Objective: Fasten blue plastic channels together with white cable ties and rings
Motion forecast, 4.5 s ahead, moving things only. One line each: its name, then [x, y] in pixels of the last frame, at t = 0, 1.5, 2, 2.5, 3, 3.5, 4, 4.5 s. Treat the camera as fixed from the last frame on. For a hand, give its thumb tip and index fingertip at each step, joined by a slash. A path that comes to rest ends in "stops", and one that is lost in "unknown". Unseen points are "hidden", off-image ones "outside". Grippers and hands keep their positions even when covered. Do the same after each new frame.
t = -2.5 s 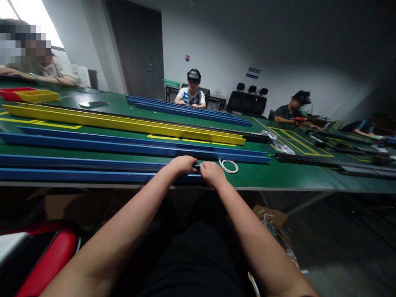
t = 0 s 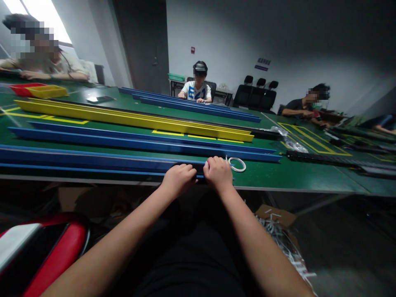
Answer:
left hand: [196, 180]/[193, 178] [181, 164]/[178, 162] [181, 164]/[179, 162] [181, 164]/[179, 162] [184, 158]/[177, 163] [183, 159]/[177, 164] [180, 162]/[178, 162] [180, 163]/[178, 163]
right hand: [207, 164]/[209, 166] [206, 163]/[209, 165] [207, 164]/[209, 165] [207, 164]/[209, 166] [205, 158]/[208, 164] [205, 159]/[208, 164] [201, 175]/[203, 174] [200, 175]/[203, 174]

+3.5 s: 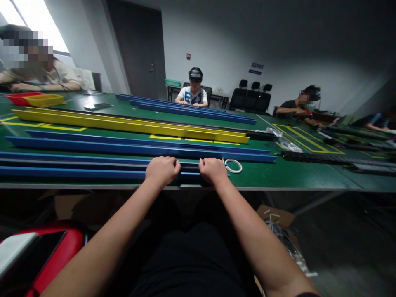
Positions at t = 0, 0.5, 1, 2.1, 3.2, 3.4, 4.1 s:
long blue plastic channel: [98, 167] [97, 166] [96, 167] [91, 167] [88, 165] [88, 165] [112, 167]
white coiled ring: [233, 166] [233, 166] [233, 166] [233, 166] [213, 143] stops
left hand: [180, 162]/[174, 166] [177, 165]/[175, 165] [177, 165]/[175, 166] [183, 163]/[175, 165] [181, 162]/[175, 166] [181, 162]/[175, 165] [191, 161]/[185, 166]
right hand: [202, 161]/[205, 166] [198, 176]/[200, 176] [197, 176]/[199, 176] [234, 172]/[234, 172] [214, 149]/[212, 149] [214, 147]/[211, 142] [202, 161]/[206, 166]

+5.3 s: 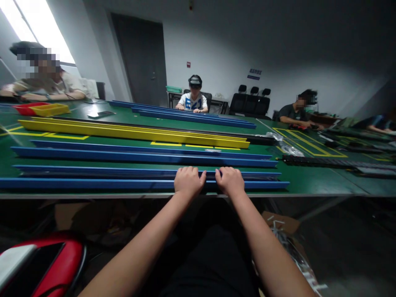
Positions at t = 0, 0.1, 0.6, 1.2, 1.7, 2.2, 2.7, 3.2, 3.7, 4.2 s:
long blue plastic channel: [141, 179] [160, 180] [178, 181] [213, 178] [219, 177] [248, 181] [255, 182] [284, 182] [288, 181] [283, 180]
left hand: [206, 173]/[198, 175] [222, 176]/[211, 175] [204, 172]/[195, 176] [229, 172]/[220, 172] [196, 169]/[190, 171] [227, 180]/[219, 174] [207, 185]/[199, 174] [235, 188]/[231, 177] [208, 185]/[202, 172] [200, 188]/[196, 170]
right hand: [218, 171]/[221, 175] [231, 172]/[233, 175] [224, 173]/[227, 173] [242, 169]/[241, 170] [214, 171]/[216, 169] [246, 173]/[243, 172] [219, 173]/[221, 174] [246, 173]/[243, 172] [230, 172]/[229, 165] [227, 176]/[225, 172]

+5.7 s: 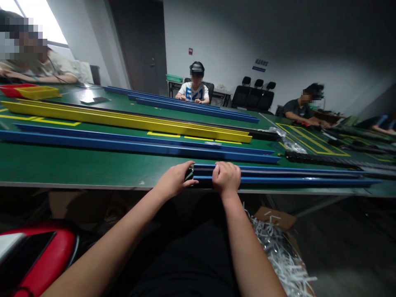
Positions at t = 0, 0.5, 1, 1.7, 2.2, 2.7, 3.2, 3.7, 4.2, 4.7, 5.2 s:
left hand: [197, 182]/[195, 164] [195, 182]/[194, 171] stops

